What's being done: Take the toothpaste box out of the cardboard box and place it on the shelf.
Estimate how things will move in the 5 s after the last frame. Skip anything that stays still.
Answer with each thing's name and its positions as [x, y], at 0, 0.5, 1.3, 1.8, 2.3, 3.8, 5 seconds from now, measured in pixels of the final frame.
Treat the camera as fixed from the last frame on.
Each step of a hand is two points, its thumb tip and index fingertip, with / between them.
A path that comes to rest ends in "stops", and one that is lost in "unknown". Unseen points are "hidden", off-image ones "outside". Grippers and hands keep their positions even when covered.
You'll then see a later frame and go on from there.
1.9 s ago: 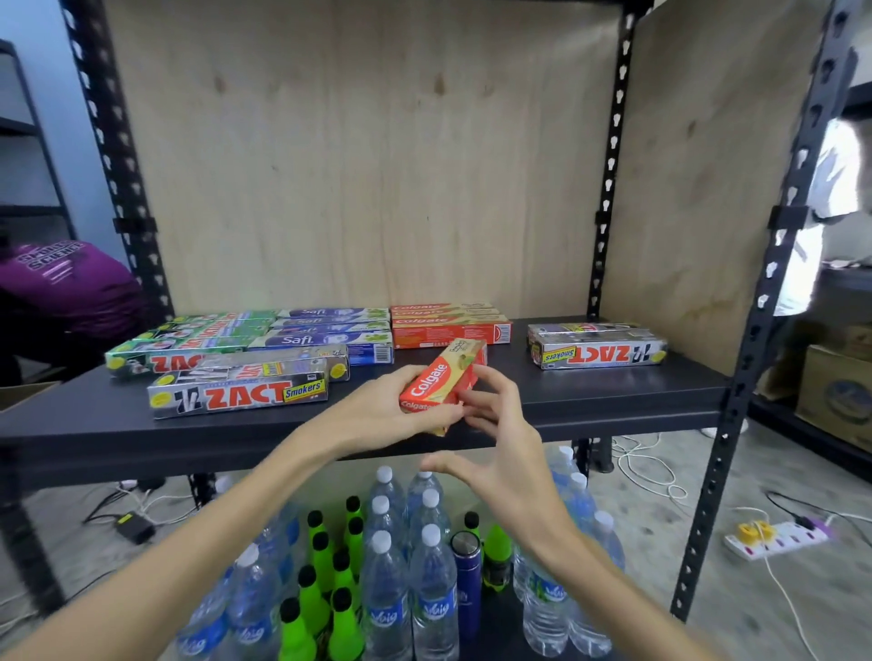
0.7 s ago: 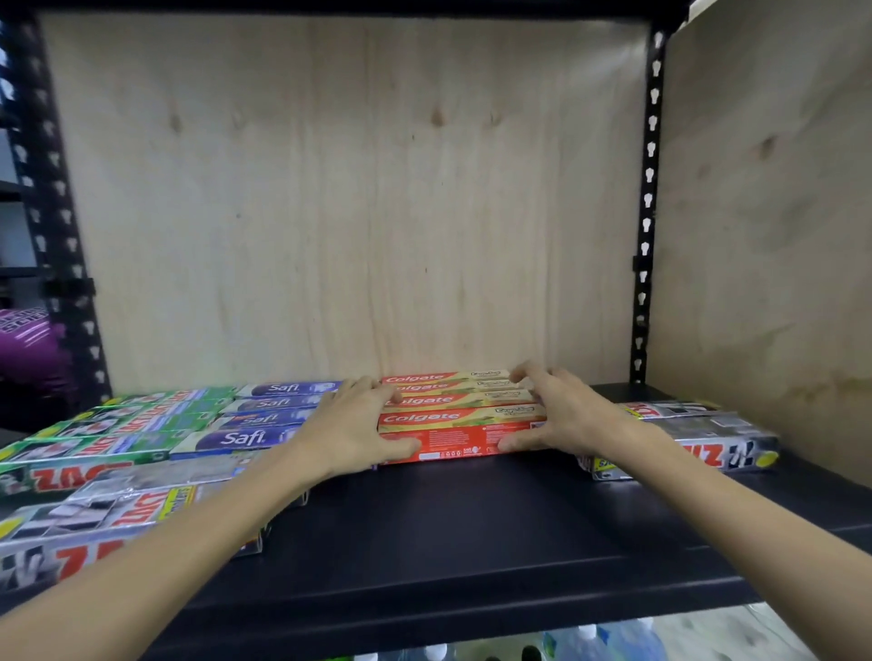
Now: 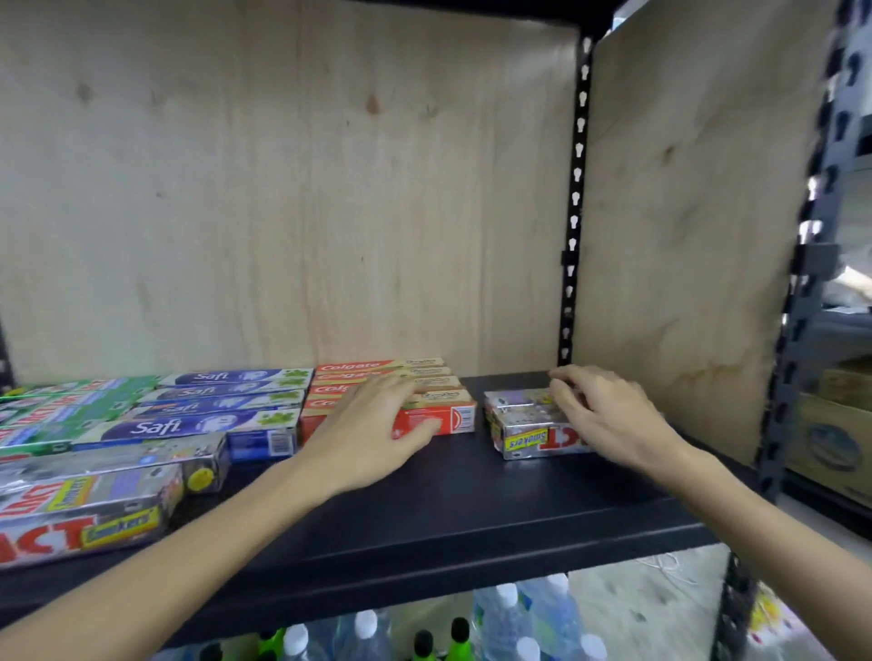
silver Zact Smokers toothpaste box: [525, 399] [525, 399] [525, 399] [525, 399] [473, 425] [422, 442] [428, 437]
silver Zact Smokers toothpaste box: [565, 429] [566, 448] [592, 470] [584, 470] [501, 480] [427, 494] [427, 494]
left hand: [440, 420]/[429, 386] [545, 463]/[529, 403] [432, 432]/[435, 394] [417, 426]/[415, 395] [407, 415]/[419, 407] [334, 437]/[309, 418] [350, 449]/[364, 410]
right hand: [555, 383]/[550, 379] [585, 416]/[578, 375] [610, 452]/[606, 405] [601, 467]/[593, 396] [511, 495]/[520, 398] [501, 493]/[527, 445] [473, 444]/[477, 386]

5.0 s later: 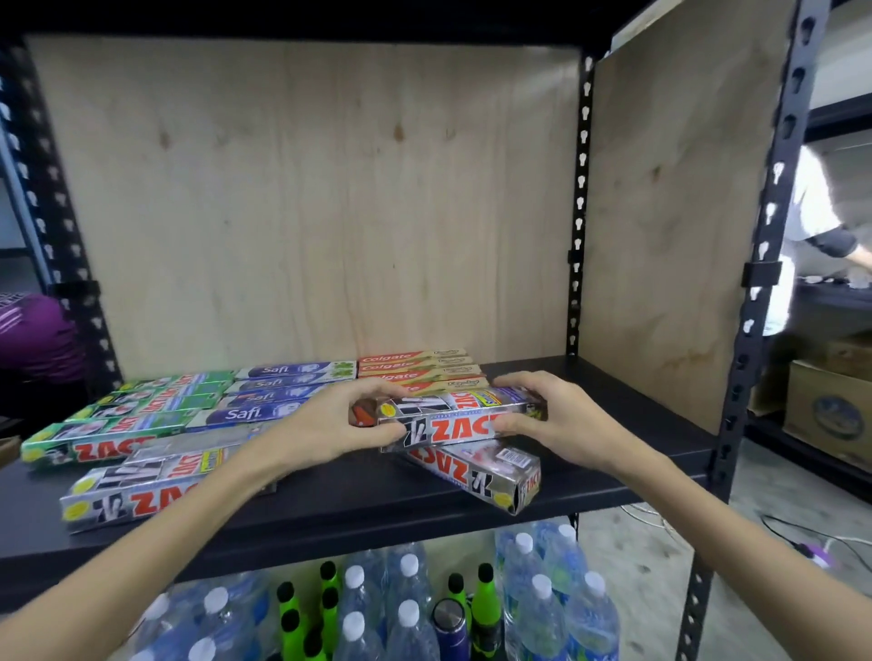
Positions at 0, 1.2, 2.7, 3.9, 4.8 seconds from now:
silver Zact Smokers toothpaste box: [456, 416] [514, 355] stops
silver Zact Smokers toothpaste box: [473, 467] [473, 467] [476, 437] [478, 443] [462, 451]
left hand: [404, 426]/[411, 398] [487, 352]/[477, 345] [443, 435]/[442, 421] [452, 444]/[439, 424] [447, 433]/[460, 426]
right hand: [494, 421]/[495, 377] [532, 359]/[556, 327] [541, 434]/[528, 412] [533, 428]/[533, 399] [475, 467]/[497, 388]

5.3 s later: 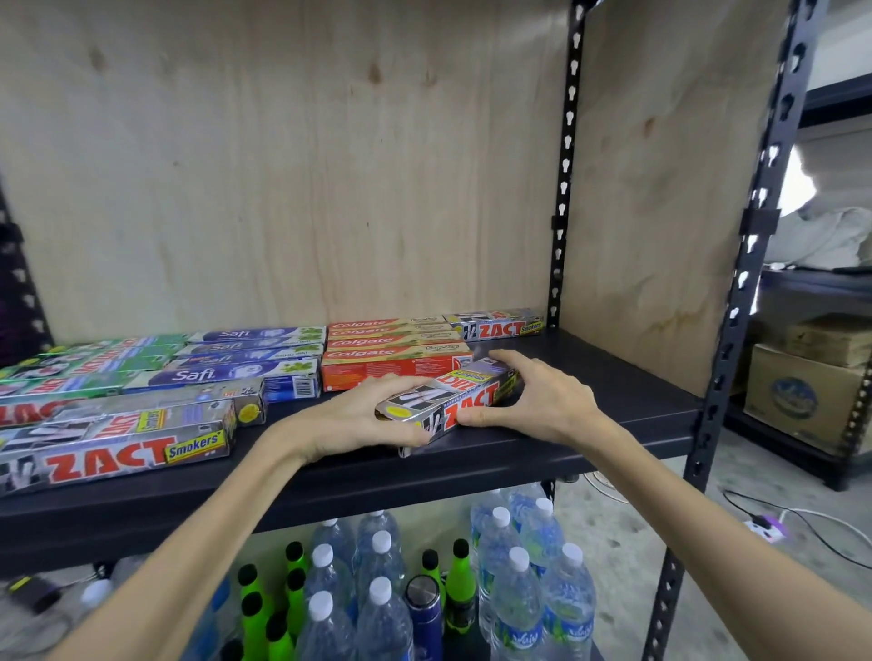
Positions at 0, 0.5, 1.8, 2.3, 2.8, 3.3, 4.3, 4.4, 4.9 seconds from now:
silver Zact Smokers toothpaste box: [450, 399] [520, 389] [502, 334] [511, 333] stops
silver Zact Smokers toothpaste box: [116, 448] [116, 448] [116, 448] [116, 448] [116, 448] [116, 448] [398, 407] [419, 404] [523, 381]
left hand: [431, 437]/[442, 381] [476, 406]/[472, 368] [475, 332]/[463, 301] [498, 315]/[483, 284] [410, 393]/[384, 345] [87, 456]/outside [343, 435]/[315, 385] [375, 430]/[351, 386] [508, 383]/[492, 344]
right hand: [455, 409]/[486, 349] [551, 401]/[579, 365] [521, 338]/[553, 285] [531, 339]/[561, 295] [451, 389]/[489, 326] [166, 472]/[189, 383] [442, 423]/[446, 403] [472, 419]/[472, 399] [588, 377]/[586, 358]

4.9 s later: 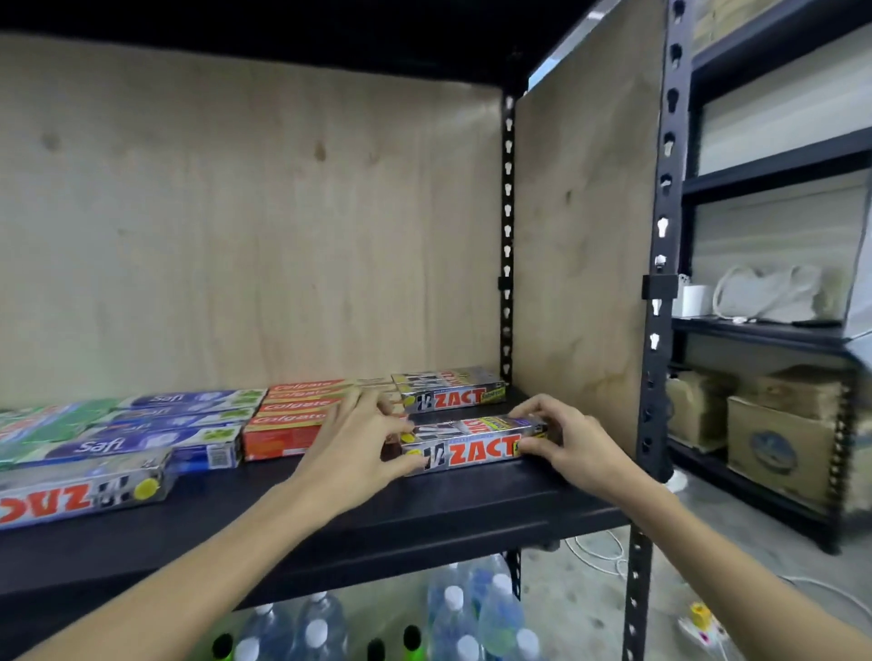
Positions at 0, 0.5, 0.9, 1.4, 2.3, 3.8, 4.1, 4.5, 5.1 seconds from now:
silver Zact Smokers toothpaste box: [473, 443] [469, 417] [460, 404] stops
silver Zact Smokers toothpaste box: [68, 491] [68, 491] [68, 491] [68, 491] [68, 491] [294, 472] [289, 468] [287, 475] [477, 445]
left hand: [429, 451]/[419, 408] [441, 421]/[427, 389] [429, 415]/[411, 392] [435, 411]/[411, 380] [163, 491]/[118, 428] [165, 443]/[194, 443] [173, 481]/[183, 463] [188, 490]/[195, 458] [434, 457]/[419, 426]
right hand: [518, 442]/[515, 421] [503, 414]/[505, 399] [480, 410]/[503, 367] [480, 413]/[507, 361] [276, 501]/[309, 426] [331, 466]/[329, 435] [340, 449]/[334, 457] [322, 481]/[335, 418] [509, 448]/[534, 383]

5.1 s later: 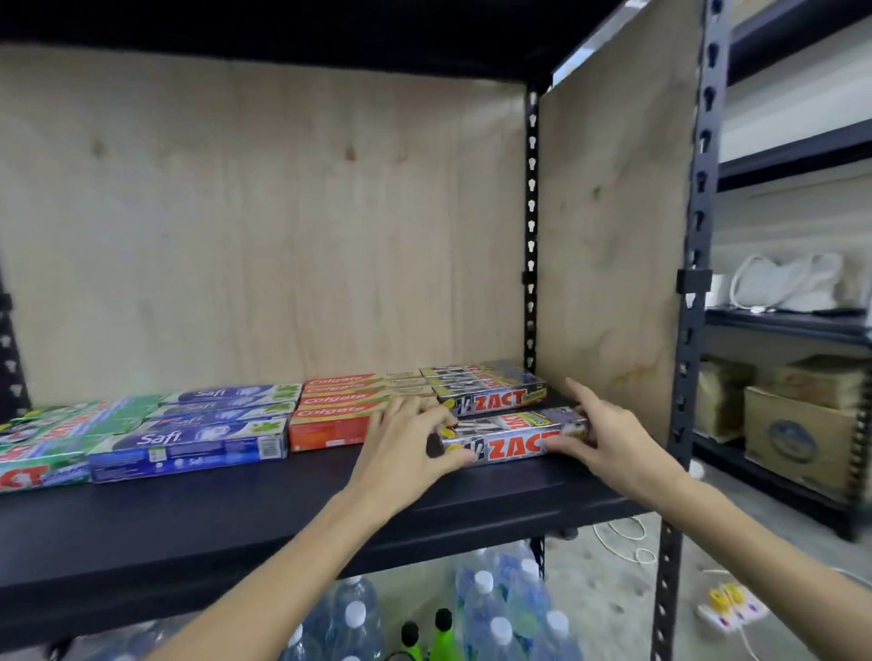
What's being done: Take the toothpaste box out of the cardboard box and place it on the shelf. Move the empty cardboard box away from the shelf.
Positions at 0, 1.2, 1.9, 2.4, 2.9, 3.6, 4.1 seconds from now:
silver Zact Smokers toothpaste box: [512, 435] [501, 411] [509, 449] hidden hidden hidden hidden
left hand: [476, 446]/[458, 417] [476, 416]/[443, 365] outside outside outside unknown
right hand: [546, 438]/[567, 375] [524, 418]/[542, 362] outside outside outside outside unknown

